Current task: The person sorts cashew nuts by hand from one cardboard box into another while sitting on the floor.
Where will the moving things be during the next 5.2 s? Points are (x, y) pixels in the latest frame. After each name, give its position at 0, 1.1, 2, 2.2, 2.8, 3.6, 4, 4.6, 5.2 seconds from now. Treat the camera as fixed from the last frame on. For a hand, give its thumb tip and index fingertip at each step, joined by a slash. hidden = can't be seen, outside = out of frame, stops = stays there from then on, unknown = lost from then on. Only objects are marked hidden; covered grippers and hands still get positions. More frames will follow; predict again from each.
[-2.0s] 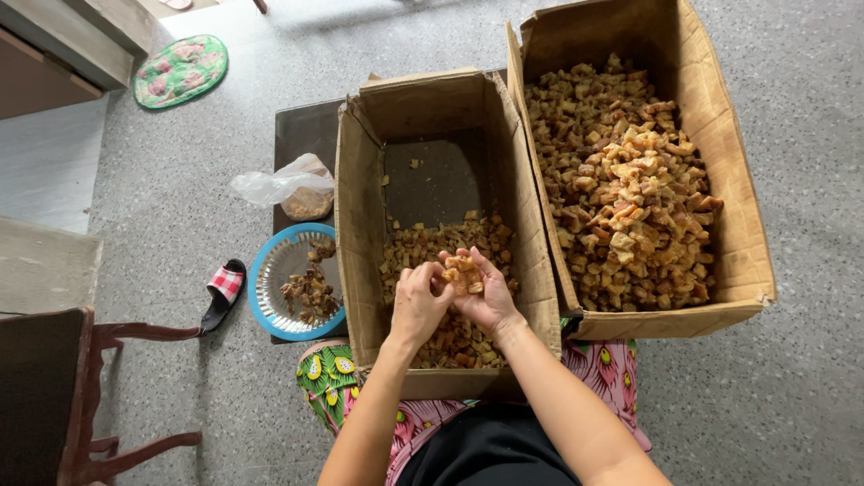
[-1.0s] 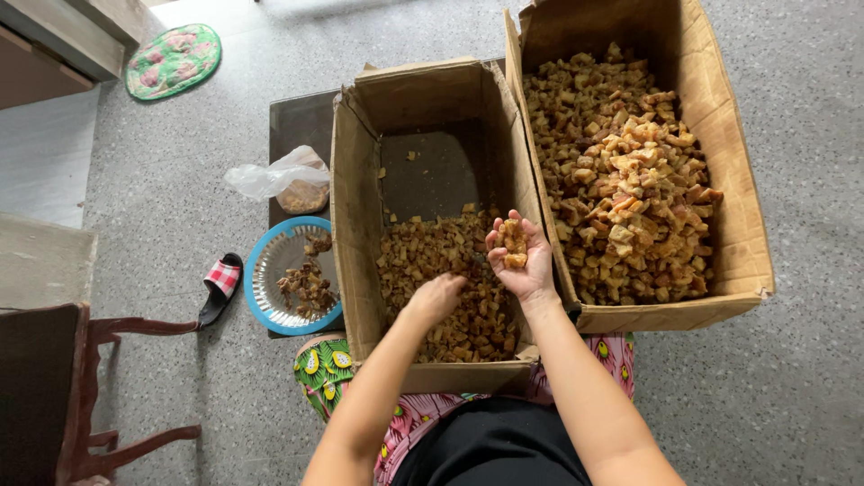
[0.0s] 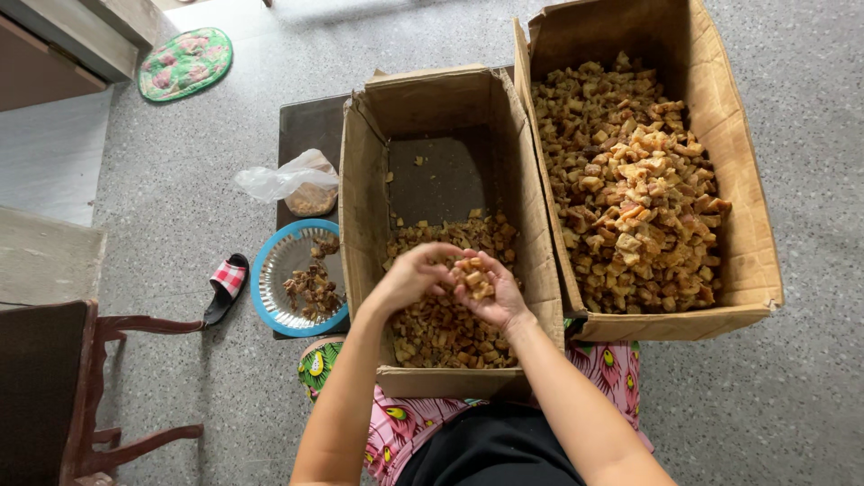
handful of golden-brown nut pieces: (474, 278) (479, 276) (497, 277) (499, 278) (476, 282) (585, 188) hidden hidden hidden
left hand: (442, 272)/(457, 251) (460, 271)/(468, 253) (428, 258)/(434, 249) (414, 264)/(418, 260) (468, 270)/(479, 260) (402, 286)/(405, 277) (408, 286)/(412, 279) (448, 273)/(454, 256) (436, 255)/(442, 246)
right hand: (482, 252)/(466, 254) (492, 249)/(474, 249) (510, 249)/(496, 247) (512, 251)/(501, 249) (491, 247)/(463, 247) (610, 163)/(589, 167) (683, 41)/(665, 64) (503, 291)/(498, 291) (508, 243)/(502, 231)

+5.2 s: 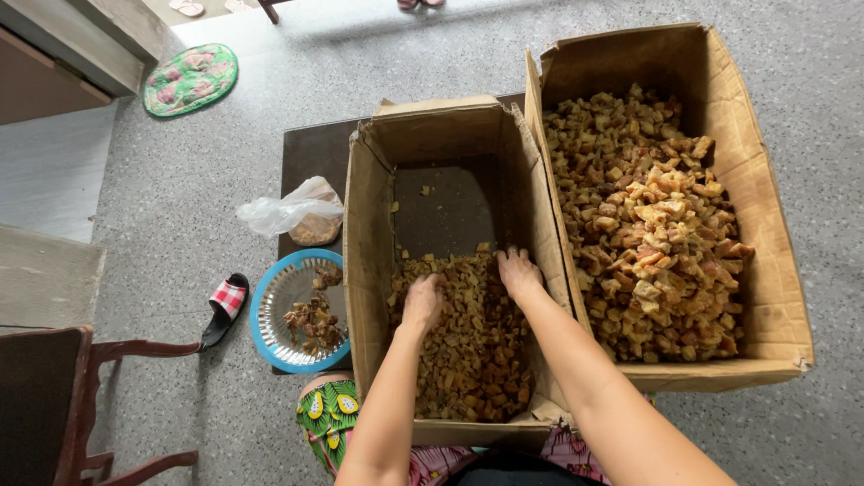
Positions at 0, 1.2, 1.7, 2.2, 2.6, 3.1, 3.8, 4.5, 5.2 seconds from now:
handful of golden-brown nut pieces: hidden hidden (520, 214) (517, 262) (479, 309) (518, 307) (515, 319) stops
left hand: (437, 289)/(443, 278) (449, 281)/(450, 273) (481, 278)/(497, 261) (478, 294)/(479, 275) (468, 327)/(488, 295) (411, 318)/(405, 295) (443, 330)/(448, 299) (447, 321)/(460, 310) (471, 327)/(473, 305)
right hand: (512, 273)/(505, 260) (487, 270)/(479, 247) (529, 188)/(523, 205) (538, 239)/(514, 234) (495, 278)/(461, 279) (550, 278)/(519, 291) (544, 292)/(517, 296) stops

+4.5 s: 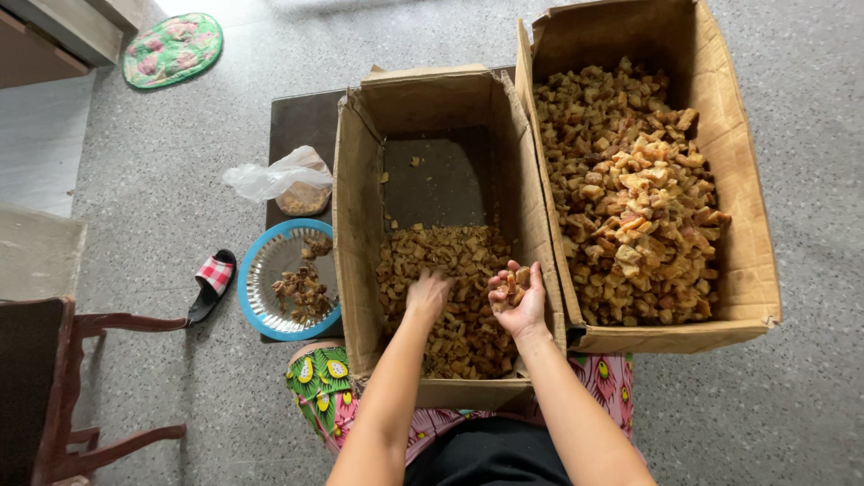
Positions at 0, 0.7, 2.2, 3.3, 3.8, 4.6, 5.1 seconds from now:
handful of golden-brown nut pieces: hidden hidden hidden (451, 266) (491, 271) (501, 273) (501, 279)
left hand: (439, 290)/(452, 280) (462, 297)/(464, 276) (489, 371)/(512, 356) (442, 267)/(453, 248) (430, 287)/(432, 264) (428, 263)/(435, 256) (430, 280)/(441, 269)
right hand: (538, 262)/(514, 266) (535, 264)/(513, 264) (628, 192)/(635, 180) (474, 244)/(450, 249) (502, 246)/(491, 253) (506, 242)/(496, 252) (511, 252)/(501, 257)

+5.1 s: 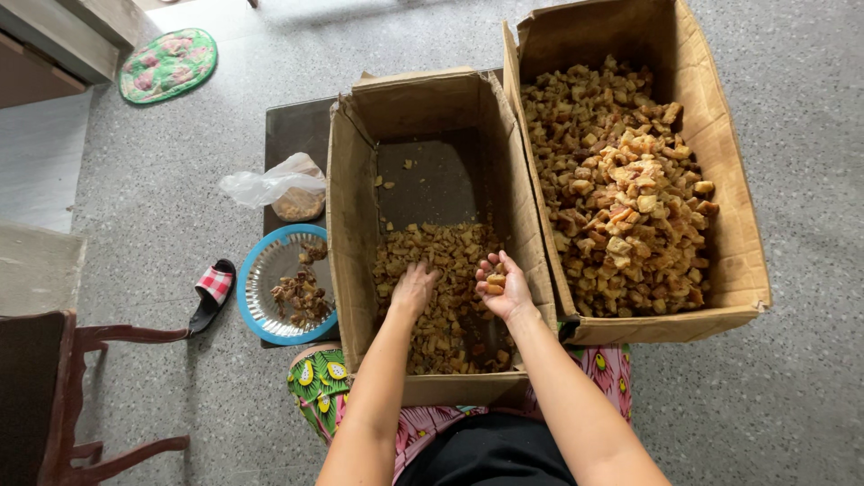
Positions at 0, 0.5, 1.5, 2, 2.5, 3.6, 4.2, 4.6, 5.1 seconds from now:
handful of golden-brown nut pieces: (494, 279) (470, 275) (488, 277) (488, 279) (475, 287) (493, 277) (491, 281) (479, 283) (498, 280)
left hand: (424, 283)/(435, 272) (447, 257)/(452, 237) (401, 244)/(416, 226) (403, 273)/(400, 260) (451, 272)/(454, 260) (411, 267)/(413, 260) (405, 260)/(406, 256) (452, 262)/(455, 252) (442, 293)/(438, 263)
right hand: (502, 252)/(493, 258) (492, 247)/(468, 254) (499, 248)/(486, 254) (502, 249)/(482, 250) (479, 261)/(465, 260) (503, 255)/(496, 255) (505, 256)/(493, 255) (495, 255)/(475, 256) (514, 256)/(501, 254)

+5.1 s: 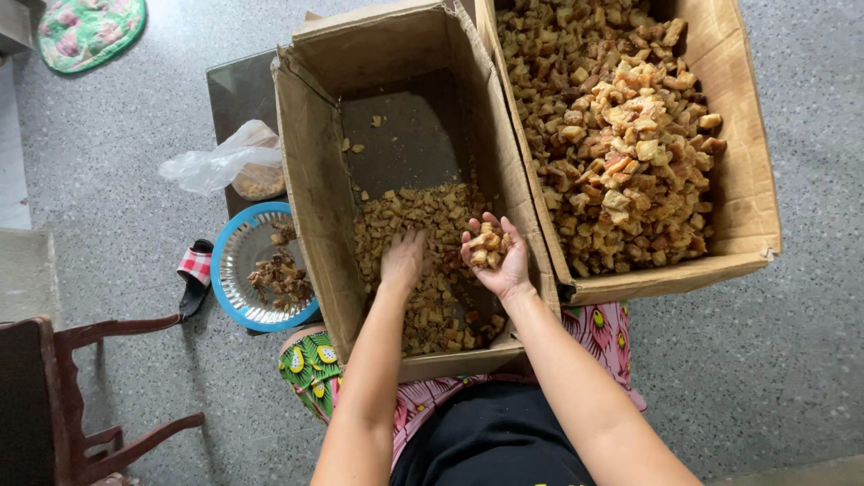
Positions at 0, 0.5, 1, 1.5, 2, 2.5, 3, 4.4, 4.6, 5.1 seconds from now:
handful of golden-brown nut pieces: (487, 246) (486, 245) (485, 242) (479, 244) (473, 245) (487, 230) (572, 79) hidden hidden hidden
handful of golden-brown nut pieces: hidden hidden hidden hidden hidden hidden hidden (434, 251) (440, 252) (472, 265)
left hand: (429, 261)/(423, 229) (408, 237)/(417, 227) (424, 250)/(433, 237) (423, 236)/(421, 219) (437, 251)/(450, 217) (391, 240)/(389, 223) (382, 243)/(376, 229) (433, 249)/(437, 241) (430, 249)/(435, 241) (465, 274)/(475, 255)
right hand: (504, 217)/(489, 216) (501, 216)/(488, 215) (498, 216)/(486, 216) (495, 214)/(475, 211) (494, 218)/(467, 213) (500, 203)/(487, 203) (628, 2)/(646, 0) (446, 248)/(443, 242) (450, 249)/(443, 241) (476, 239)/(463, 246)

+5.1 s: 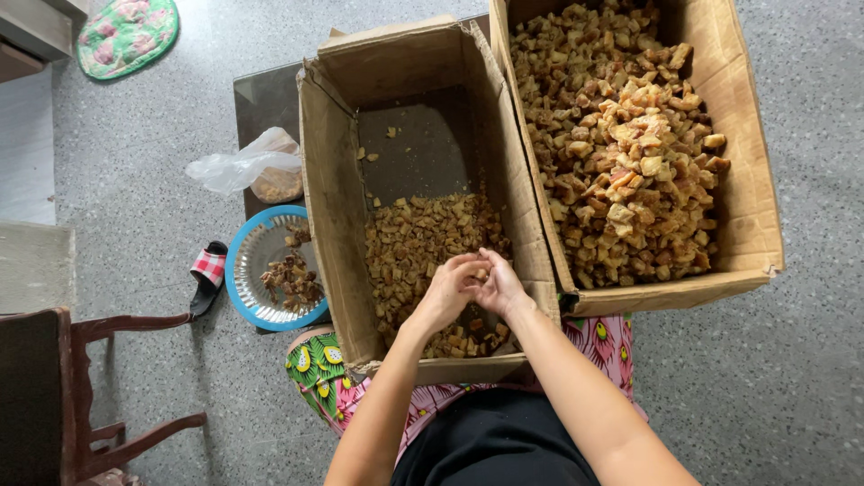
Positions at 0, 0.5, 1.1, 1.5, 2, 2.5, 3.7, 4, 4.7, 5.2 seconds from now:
handful of golden-brown nut pieces: (479, 275) (495, 272) (478, 268) (490, 273) (486, 267) (470, 274) (495, 264) (492, 263) (486, 265) (483, 261)
left hand: (473, 282)/(483, 264) (456, 242)/(473, 228) (450, 265)/(455, 251) (445, 235)/(448, 223) (436, 235)/(436, 216) (461, 267)/(459, 244) (404, 250)/(406, 231) (402, 244)/(403, 238) (397, 270)/(395, 259) (403, 256)/(412, 249)
right hand: (484, 250)/(471, 256) (506, 245)/(499, 260) (495, 243)/(481, 252) (495, 246)/(486, 256) (498, 241)/(485, 249) (470, 254)/(464, 250) (509, 235)/(489, 241) (507, 235)/(487, 238) (500, 236)/(479, 241) (506, 233)/(483, 235)

